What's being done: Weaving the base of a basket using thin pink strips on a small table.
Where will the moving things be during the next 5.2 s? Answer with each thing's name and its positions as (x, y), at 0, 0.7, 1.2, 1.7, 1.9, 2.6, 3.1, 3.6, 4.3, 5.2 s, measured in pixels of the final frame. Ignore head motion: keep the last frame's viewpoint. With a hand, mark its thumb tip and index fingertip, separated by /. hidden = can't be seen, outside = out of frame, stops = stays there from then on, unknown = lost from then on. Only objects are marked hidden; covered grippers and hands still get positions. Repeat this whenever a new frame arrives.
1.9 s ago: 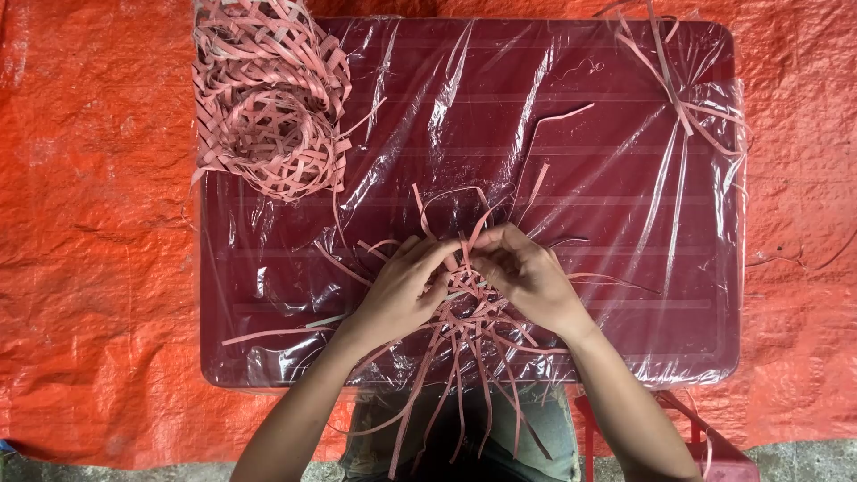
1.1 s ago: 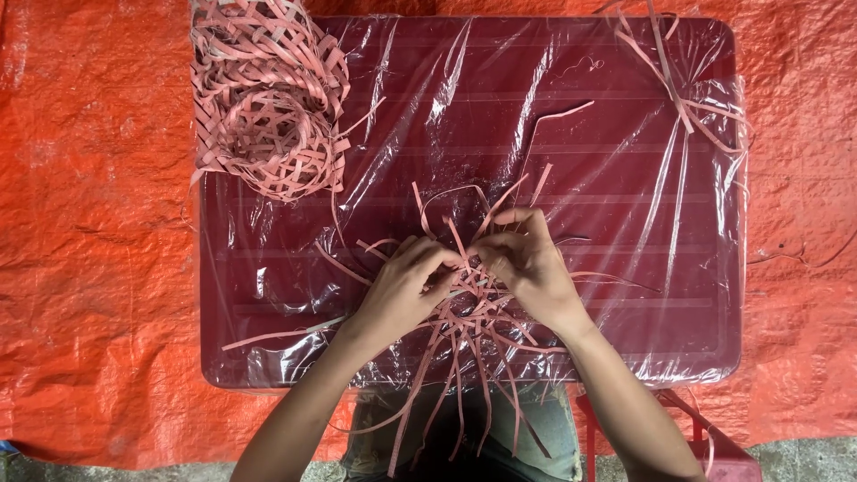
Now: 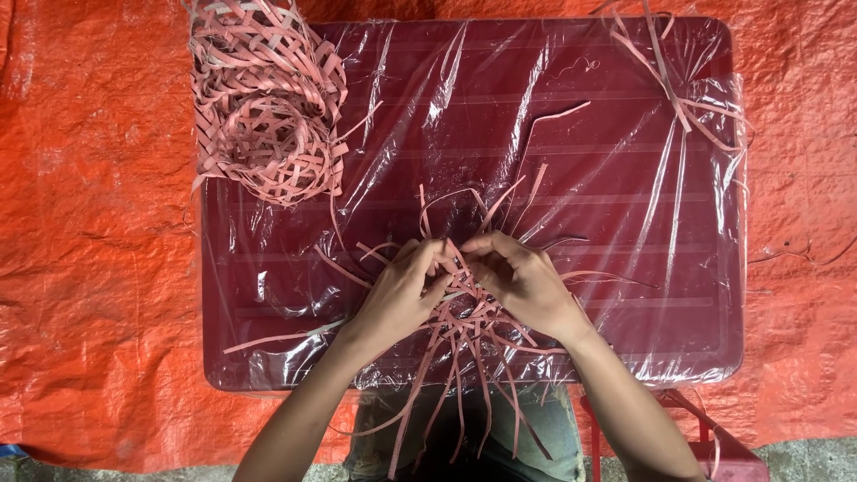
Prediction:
partly woven pink basket base: (467, 300) (460, 307) (468, 308) (464, 303) (459, 304) (463, 306) (466, 304) (448, 303) stops
left hand: (446, 281)/(449, 259) (449, 263)/(459, 247) (451, 267)/(454, 260) (455, 278)/(460, 272) (447, 274)/(466, 261) (454, 281)/(457, 269) (449, 279)/(463, 249) (433, 272)/(450, 248) (417, 276)/(431, 250) (439, 257)/(439, 232)
right hand: (474, 276)/(461, 256) (468, 286)/(457, 268) (475, 281)/(464, 271) (470, 268)/(459, 263) (469, 267)/(455, 268) (470, 273)/(462, 261) (472, 275)/(466, 266) (459, 342)/(458, 288) (469, 342)/(446, 293) (474, 329)/(460, 283)

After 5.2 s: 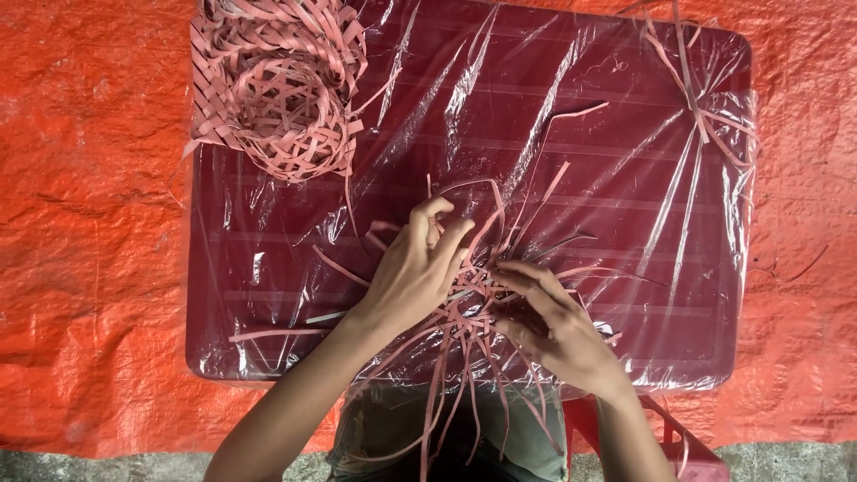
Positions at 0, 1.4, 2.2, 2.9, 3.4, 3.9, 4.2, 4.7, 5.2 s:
left hand: (462, 248)/(467, 222) (455, 276)/(479, 270) (461, 273)/(498, 273) (450, 274)/(494, 274) (459, 270)/(502, 265) (458, 269)/(508, 227) (459, 275)/(518, 248) (459, 260)/(507, 261) (359, 244)/(361, 242)
right hand: (499, 325)/(489, 277) (504, 319)/(498, 293) (502, 319)/(504, 286) (491, 327)/(499, 296) (492, 328)/(503, 285) (490, 316)/(499, 271) (488, 313)/(497, 273) (490, 307)/(500, 270) (469, 355)/(471, 331)

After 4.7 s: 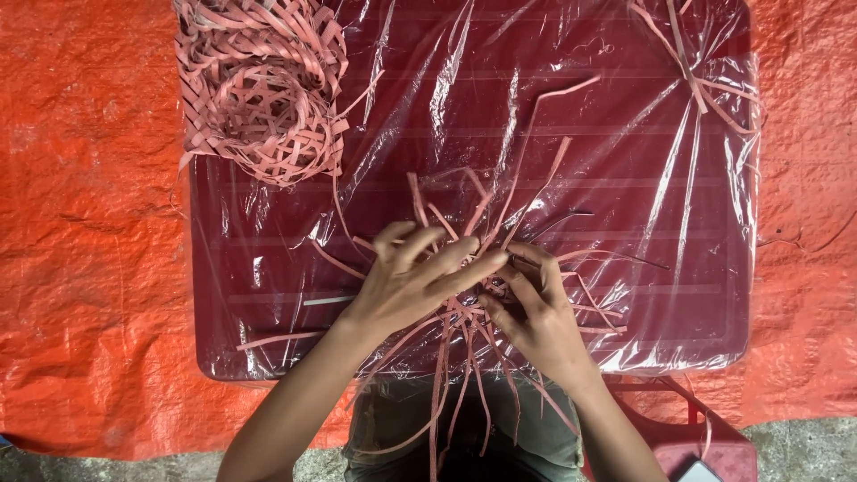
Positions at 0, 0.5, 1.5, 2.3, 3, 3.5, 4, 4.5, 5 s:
partly woven pink basket base: (473, 291) (463, 287) (584, 240) (512, 239) (493, 210) (500, 202) (527, 211) (542, 207) (525, 227)
left hand: (449, 255)/(493, 254) (342, 247)/(339, 244) (405, 368)/(406, 366) (496, 272)/(446, 215) (453, 241)/(401, 210) (484, 235)/(439, 201) (508, 245)/(479, 208) (503, 240)/(466, 238) (516, 243)/(537, 273)
right hand: (482, 300)/(490, 262) (465, 349)/(464, 325) (648, 308)/(697, 246) (604, 248)/(577, 241) (627, 151)/(592, 178) (620, 257)/(700, 267) (565, 204)/(570, 186) (588, 187)/(599, 190) (564, 217)/(576, 228)

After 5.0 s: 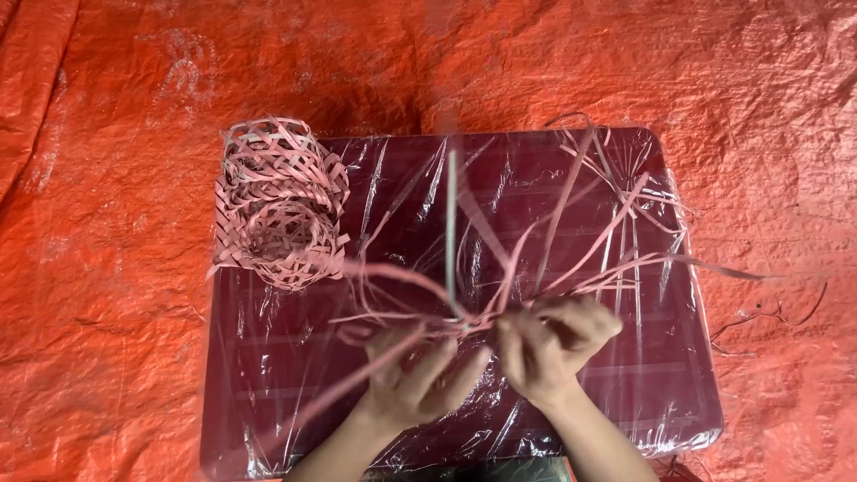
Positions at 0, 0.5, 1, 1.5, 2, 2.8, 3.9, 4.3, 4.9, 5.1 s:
partly woven pink basket base: (475, 319) (451, 321) (462, 302) (471, 299) (455, 313) (453, 316) (452, 317) (459, 317) (451, 325) (448, 328)
left hand: (473, 331)/(481, 356) (435, 320)/(399, 295) (444, 318)/(416, 282) (453, 325)/(407, 321) (467, 326)/(460, 319) (466, 335)/(466, 321) (451, 321)/(472, 304) (453, 331)/(447, 306) (442, 321)/(433, 285) (438, 316)/(434, 290)
right hand: (504, 309)/(514, 317) (497, 379)/(531, 393) (508, 301)/(513, 298) (520, 313)/(526, 312) (487, 326)/(488, 319) (482, 325)/(477, 317) (475, 304)/(466, 294) (479, 317)/(472, 302) (467, 314)/(459, 297) (463, 319)/(460, 313)

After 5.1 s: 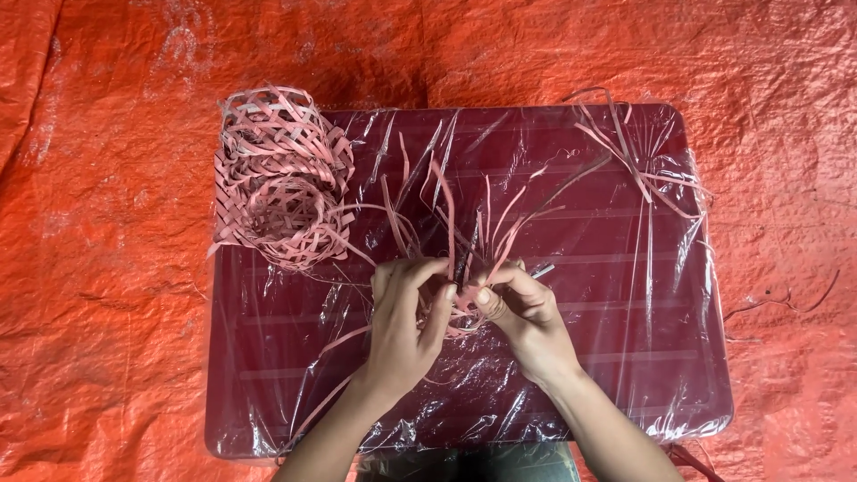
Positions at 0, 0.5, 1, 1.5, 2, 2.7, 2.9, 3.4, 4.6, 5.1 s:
partly woven pink basket base: (461, 305) (461, 303) (446, 307) (439, 315) (435, 315) (456, 316) (454, 319) (441, 316) (457, 310) (475, 317)
loose pink strip: (627, 147) (627, 147) (627, 147) (630, 169) (666, 144) hidden hidden hidden hidden hidden
loose pink strip: (640, 174) (640, 174) (640, 174) (640, 174) (640, 174) (633, 178) (599, 174) (704, 211) (577, 277) (595, 266)
left hand: (450, 293)/(446, 266) (459, 295)/(452, 278) (440, 295)/(426, 297) (448, 307)/(436, 301) (441, 310)/(429, 304) (471, 336)/(457, 320) (469, 332)/(454, 316) (451, 321)/(442, 306) (463, 296)/(446, 295) (495, 321)/(473, 309)
right hand: (477, 296)/(473, 290) (468, 302)/(478, 272) (694, 201)/(698, 199) (642, 223)/(638, 223) (639, 219)/(647, 216) (603, 201)/(608, 173) (564, 198)/(570, 176) (742, 216)/(803, 234) (560, 275)/(558, 271) (581, 263)/(599, 259)

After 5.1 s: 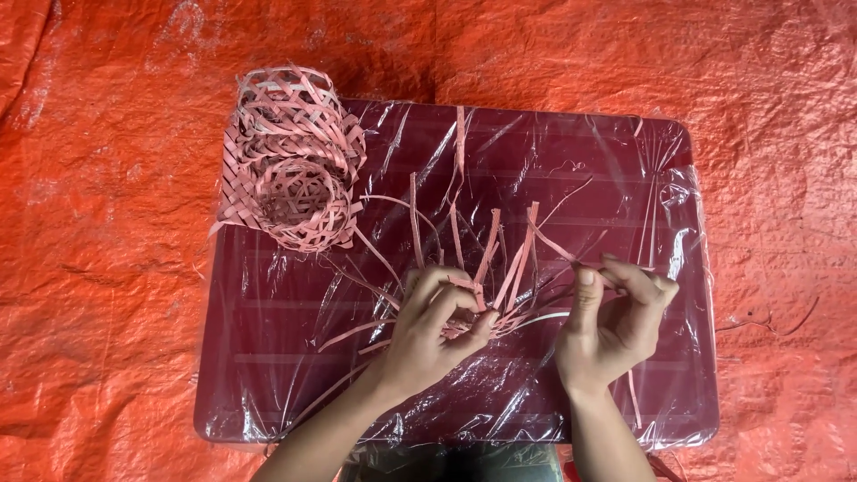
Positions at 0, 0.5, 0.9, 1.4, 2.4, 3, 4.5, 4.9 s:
loose pink strip: (600, 276) (592, 280) (588, 275) (577, 278) (601, 282) (578, 274) (573, 281) (572, 286)
left hand: (495, 324)/(474, 311) (477, 301)/(460, 296) (485, 307)/(466, 311) (484, 305)/(466, 306) (480, 297)/(461, 301) (490, 309)/(470, 308) (489, 297)/(466, 236) (491, 303)/(470, 271)
right hand: (587, 272)/(605, 269) (581, 277)/(589, 283) (568, 263)/(576, 267) (543, 260)/(542, 253) (585, 271)/(584, 268) (541, 258)/(538, 260) (510, 280)/(511, 277) (503, 286)/(509, 276)

